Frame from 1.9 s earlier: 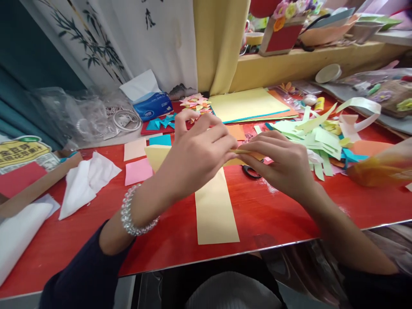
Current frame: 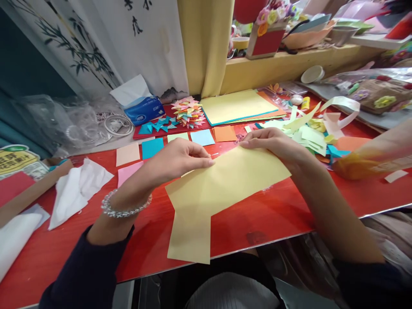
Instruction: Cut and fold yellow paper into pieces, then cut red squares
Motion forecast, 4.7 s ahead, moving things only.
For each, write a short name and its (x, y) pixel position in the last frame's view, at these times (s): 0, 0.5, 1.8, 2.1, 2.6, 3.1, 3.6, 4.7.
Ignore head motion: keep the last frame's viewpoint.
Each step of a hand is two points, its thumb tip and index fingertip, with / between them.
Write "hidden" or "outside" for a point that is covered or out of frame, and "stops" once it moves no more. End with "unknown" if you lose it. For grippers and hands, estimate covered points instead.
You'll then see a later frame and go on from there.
creased yellow paper: (229, 179) (239, 174) (245, 167) (230, 189) (243, 186) (253, 145) (264, 178) (238, 132)
left hand: (217, 162)/(211, 169) (173, 169)/(174, 174) (169, 161)/(167, 168) (232, 155)/(232, 159) (217, 164)/(210, 175) unknown
right hand: (240, 145)/(246, 149) (246, 140)/(250, 147) (253, 134)/(258, 142) (238, 153)/(241, 159) (257, 138)/(263, 145) (283, 124)/(272, 130) (269, 135)/(256, 150) (228, 153)/(222, 150)

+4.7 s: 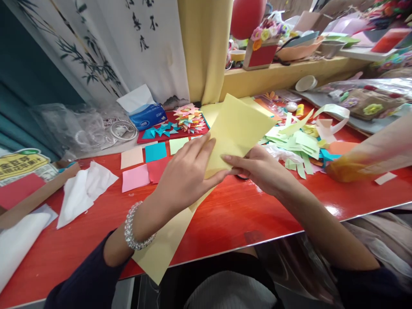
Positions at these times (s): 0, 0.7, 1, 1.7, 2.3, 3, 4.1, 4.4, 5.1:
creased yellow paper: (233, 137) (208, 195) (212, 197) (210, 198) (210, 198) (210, 198) stops
left hand: (229, 173)/(219, 140) (186, 176)/(174, 151) (200, 190)/(200, 167) (203, 192)/(202, 173) unknown
right hand: (225, 156)/(220, 153) (225, 177)/(238, 183) (218, 168)/(220, 155) (211, 184)/(206, 168) stops

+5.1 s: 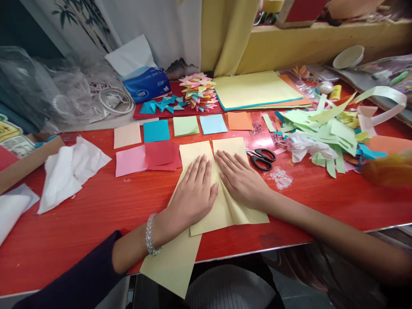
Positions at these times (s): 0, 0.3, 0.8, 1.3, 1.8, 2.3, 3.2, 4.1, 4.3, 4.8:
right hand: (221, 174)/(215, 156) (228, 163)/(222, 143) (220, 177)/(215, 157) unknown

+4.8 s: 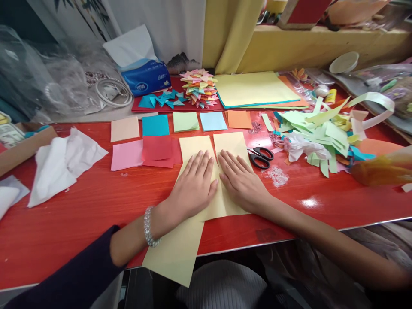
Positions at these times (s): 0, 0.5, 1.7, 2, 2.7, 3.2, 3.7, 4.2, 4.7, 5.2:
creased yellow paper: (218, 178) (217, 175) (216, 176) (217, 176) (217, 177) (214, 176) (208, 175) (203, 175) (205, 176) (239, 190)
torn yellow paper strip: hidden hidden hidden hidden hidden hidden hidden (250, 173) (251, 175) (279, 219)

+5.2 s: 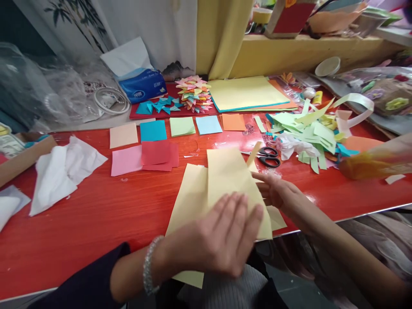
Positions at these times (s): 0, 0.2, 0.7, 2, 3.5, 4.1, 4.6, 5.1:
yellow paper strip: (190, 206) (190, 206) (191, 228) (262, 189) (241, 169) (239, 168) (238, 173) (203, 186)
creased yellow paper: (235, 189) (250, 200) (263, 196) (241, 205) hidden hidden hidden hidden
torn yellow paper strip: (274, 215) (267, 161) (246, 220) hidden hidden hidden hidden hidden
left hand: (244, 236)/(258, 211) (268, 270)/(274, 225) (197, 184)/(191, 179) (251, 161)/(244, 143) (204, 169)/(197, 155) (204, 168)/(198, 159) (205, 168)/(202, 158) (193, 154)/(196, 150)
right hand: (264, 177)/(245, 177) (250, 188)/(244, 182) (261, 175)/(257, 155) (257, 188)/(266, 166) (273, 172)/(276, 166) (272, 172)/(275, 163) (275, 180)/(267, 171) (247, 212)/(241, 215)

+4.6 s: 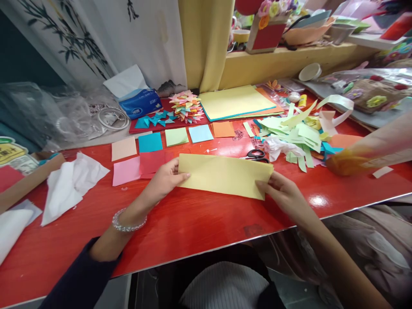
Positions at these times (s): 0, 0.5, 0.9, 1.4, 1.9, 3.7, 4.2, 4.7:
yellow paper strip: (224, 176) (194, 191) (196, 196) (196, 196) (196, 196) (196, 196) (194, 203) (196, 197)
large yellow paper sheet: (236, 102) (236, 102) (236, 102) (236, 102) (237, 98) (282, 224) (273, 218) (271, 219)
left hand: (194, 174)/(192, 165) (184, 162)/(187, 158) (189, 134)/(190, 124) unknown
right hand: (258, 181)/(253, 172) (233, 211)/(229, 215) (154, 255)/(149, 228) (169, 265)/(167, 268) (242, 175)/(243, 155) (291, 179)/(278, 170) (298, 172)/(280, 167) (301, 172)/(278, 172)

